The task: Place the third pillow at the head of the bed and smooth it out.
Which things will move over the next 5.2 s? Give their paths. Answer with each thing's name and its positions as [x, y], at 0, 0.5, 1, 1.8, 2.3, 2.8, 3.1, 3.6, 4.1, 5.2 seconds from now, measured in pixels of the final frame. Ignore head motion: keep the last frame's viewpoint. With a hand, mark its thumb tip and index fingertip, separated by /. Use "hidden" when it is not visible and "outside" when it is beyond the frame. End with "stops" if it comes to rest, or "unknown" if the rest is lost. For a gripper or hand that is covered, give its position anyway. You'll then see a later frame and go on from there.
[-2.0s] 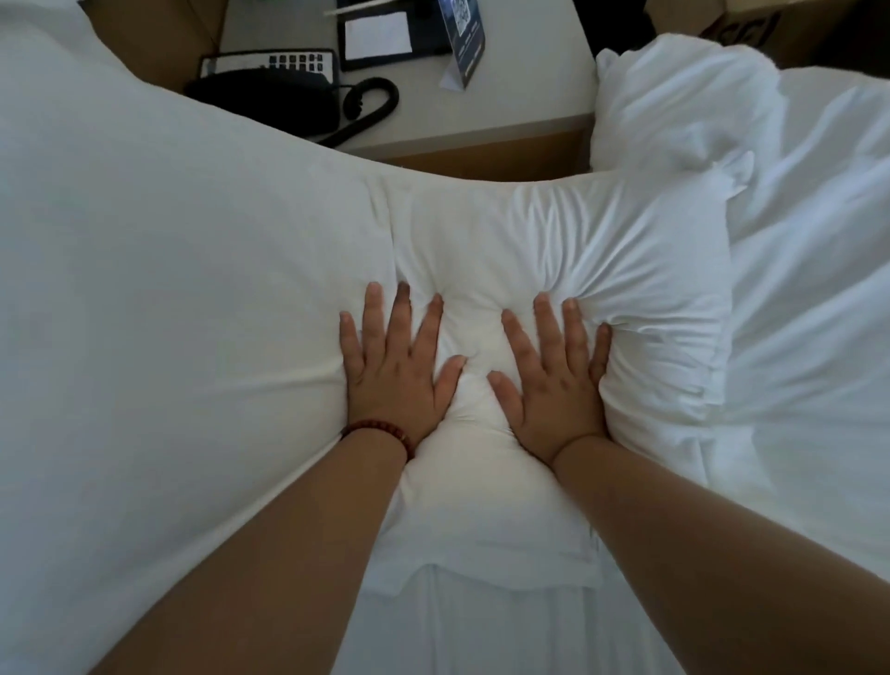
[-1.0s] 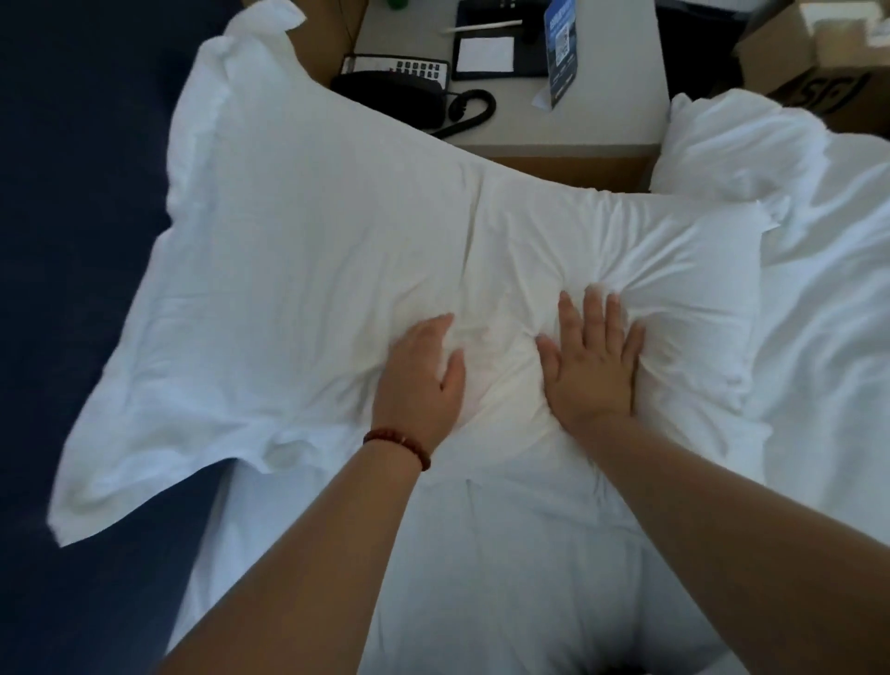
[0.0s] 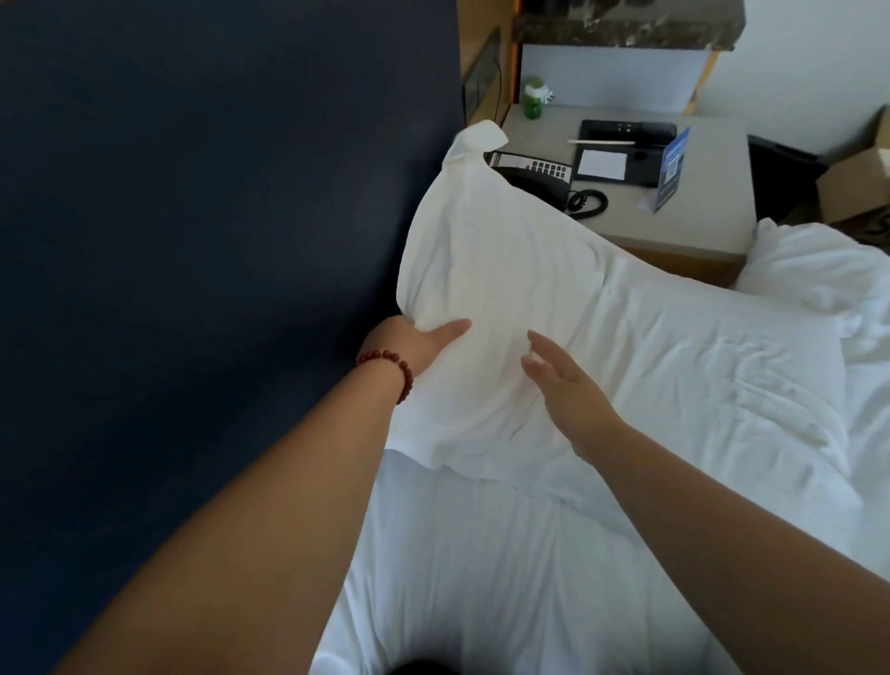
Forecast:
white pillow: [570, 362] [587, 379] [584, 379] [504, 364] [519, 391] [524, 374] [520, 377] [519, 381] [515, 402] [501, 413]
left hand: [473, 318]/[425, 337] [511, 379]/[451, 334] [474, 368]/[444, 331] [352, 389]/[333, 333] [393, 508]/[331, 487] [441, 402]/[402, 384] [456, 413]/[417, 398] [473, 435]/[442, 415] [419, 494]/[427, 492] [362, 479]/[367, 473]
right hand: [524, 352]/[526, 328] [532, 358]/[442, 283] [524, 306]/[482, 237] [455, 290]/[469, 227] [504, 509]/[538, 465] [512, 459]/[536, 395] [519, 502]/[540, 424] [556, 516]/[560, 439] [474, 502]/[458, 530] [525, 501]/[529, 502]

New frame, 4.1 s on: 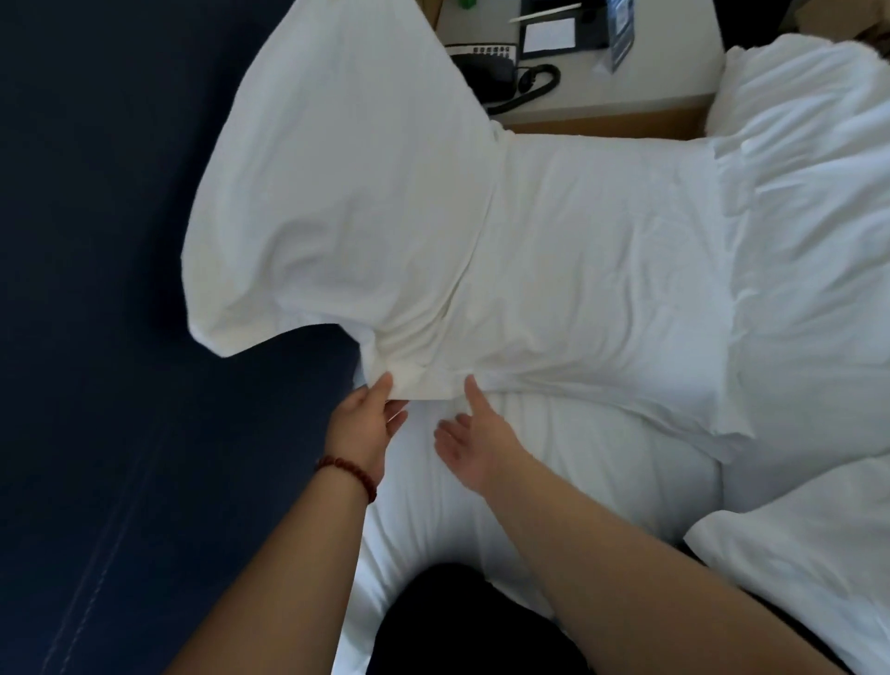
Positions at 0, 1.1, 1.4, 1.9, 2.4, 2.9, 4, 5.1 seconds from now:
white pillow: [466, 257] [453, 270] [460, 264] [474, 263] [480, 263] [479, 263] [509, 228] [506, 211]
left hand: [391, 377]/[400, 375] [320, 362]/[326, 358] [440, 367]/[434, 370] [435, 382]/[432, 383] [515, 392]/[507, 394] [709, 301]/[707, 307] [694, 238]/[674, 194] [650, 180]/[621, 150]
right hand: [451, 378]/[443, 412] [506, 371]/[511, 373] [562, 378]/[563, 381] [669, 407]/[674, 410] [760, 403]/[759, 404] [811, 377]/[751, 381] [764, 267]/[757, 306] [734, 129]/[740, 159]

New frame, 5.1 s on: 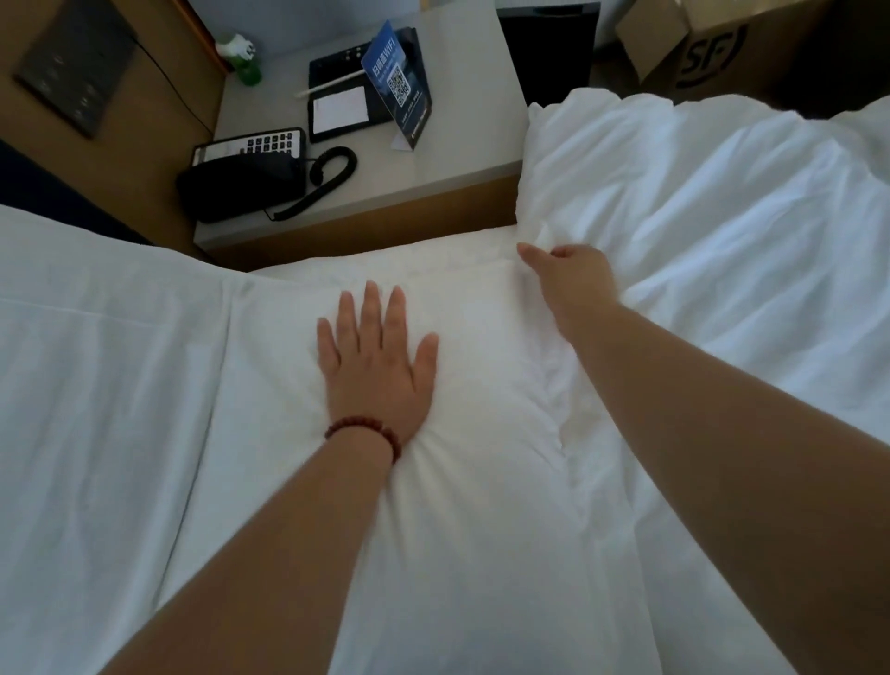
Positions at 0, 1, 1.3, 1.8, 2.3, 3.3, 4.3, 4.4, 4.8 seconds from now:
white pillow: [216, 445] [328, 445] [292, 470] [248, 470] [226, 481] [228, 492] [221, 486] stops
left hand: [429, 335]/[395, 288] [419, 355]/[398, 320] [421, 340]/[398, 298] [288, 378]/[254, 341] [265, 451]/[238, 402] outside/[277, 592] outside outside unknown
right hand: [525, 238]/[541, 276] [454, 317]/[467, 256] [453, 356]/[470, 297] [367, 428]/[384, 357] [357, 468]/[371, 394] outside/[427, 634] outside outside unknown

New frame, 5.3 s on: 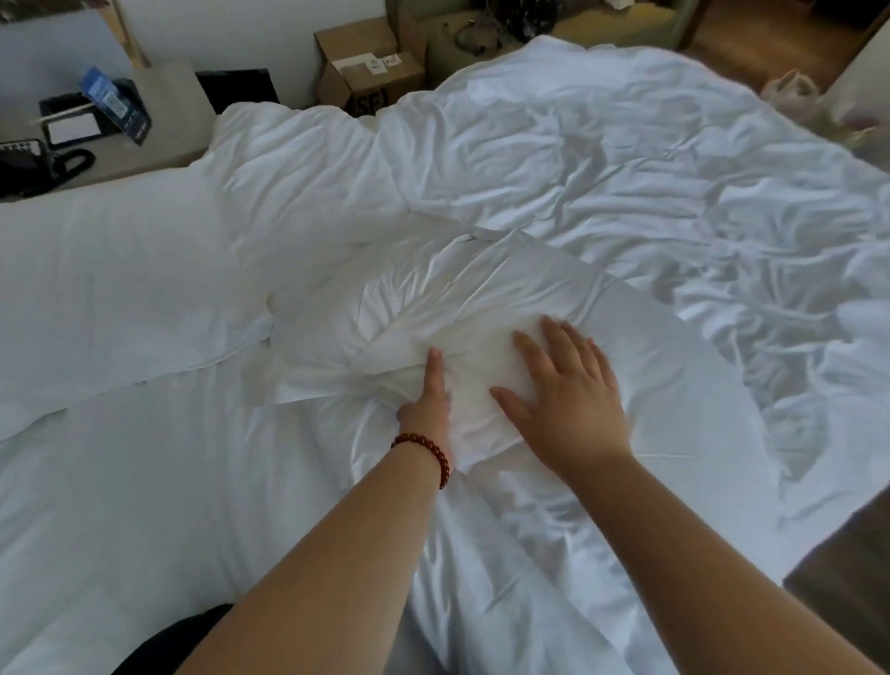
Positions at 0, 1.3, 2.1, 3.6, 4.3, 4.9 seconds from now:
white pillow: [542, 383] outside outside hidden hidden outside
left hand: [442, 344]/[438, 394] outside outside unknown
right hand: [497, 384]/[521, 332] outside outside unknown

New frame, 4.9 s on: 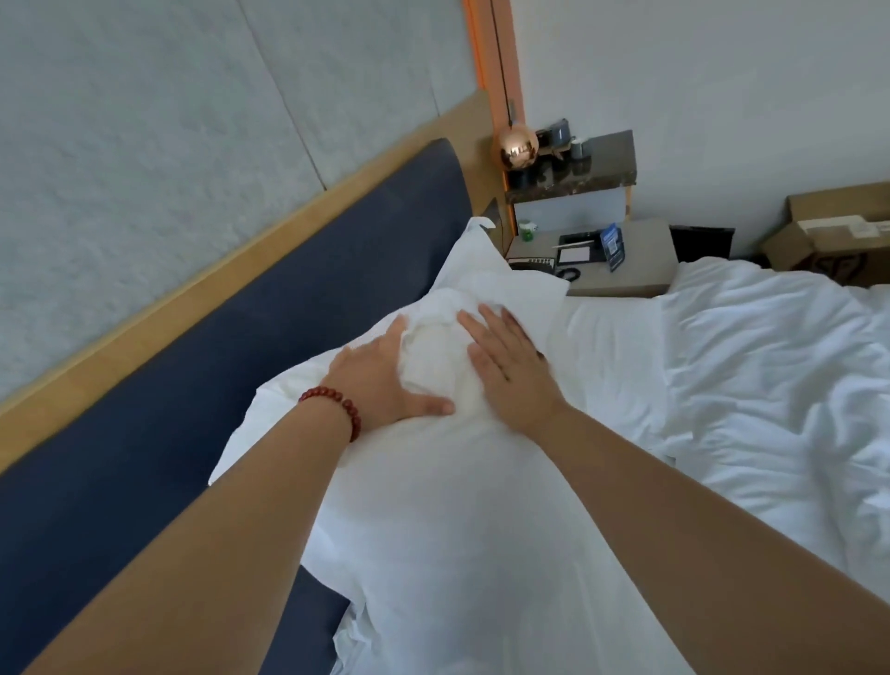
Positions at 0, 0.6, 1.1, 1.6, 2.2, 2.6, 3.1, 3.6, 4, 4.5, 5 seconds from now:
white pillow: [438, 466] [449, 475] [453, 488] [437, 457] [485, 507] [482, 578] [486, 557] [482, 562] [467, 552] [480, 562] [483, 568]
left hand: [455, 410]/[405, 317] [457, 414]/[411, 400] [454, 416]/[427, 394] [429, 376]/[407, 349] [388, 392]/[352, 366] [392, 463]/[357, 451] [417, 438]/[378, 427] [473, 559]/[473, 505] [547, 611]/[523, 554] [610, 654]/[584, 585] [615, 650]/[593, 588]
right hand: [474, 344]/[462, 312] [498, 444]/[558, 432] [567, 498]/[548, 532] [564, 463]/[538, 502] [577, 419]/[599, 429] [514, 534]/[536, 504] [504, 531]/[529, 506] [543, 632]/[558, 595] outside/[700, 671] outside outside

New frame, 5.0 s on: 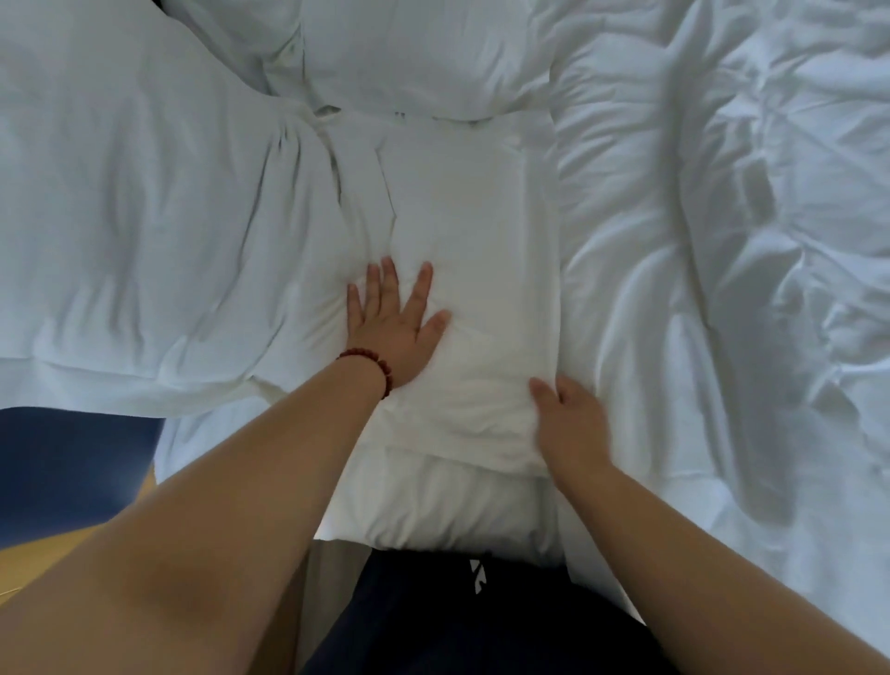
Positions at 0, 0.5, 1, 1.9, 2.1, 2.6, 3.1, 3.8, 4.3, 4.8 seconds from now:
white pillow: [278, 264] [284, 278] [271, 258] [286, 250] [299, 256] [263, 245] [267, 249] [184, 224] [232, 232] [252, 248]
left hand: [441, 313]/[421, 264] [437, 339]/[429, 292] [282, 252]/[264, 193] [345, 177]/[343, 137] [358, 189]/[347, 150] [204, 175]/[168, 107] [93, 127]/[2, 157] [6, 6]/outside [103, 90]/[25, 93] [274, 240]/[260, 203]
right hand: [534, 377]/[526, 393] [521, 295]/[543, 299] [558, 238]/[577, 272] [361, 192]/[385, 149] [377, 215]/[397, 173] [335, 197]/[366, 158] [267, 251]/[285, 209] [172, 159]/[217, 122] [228, 206]/[269, 171] [289, 261]/[300, 215]

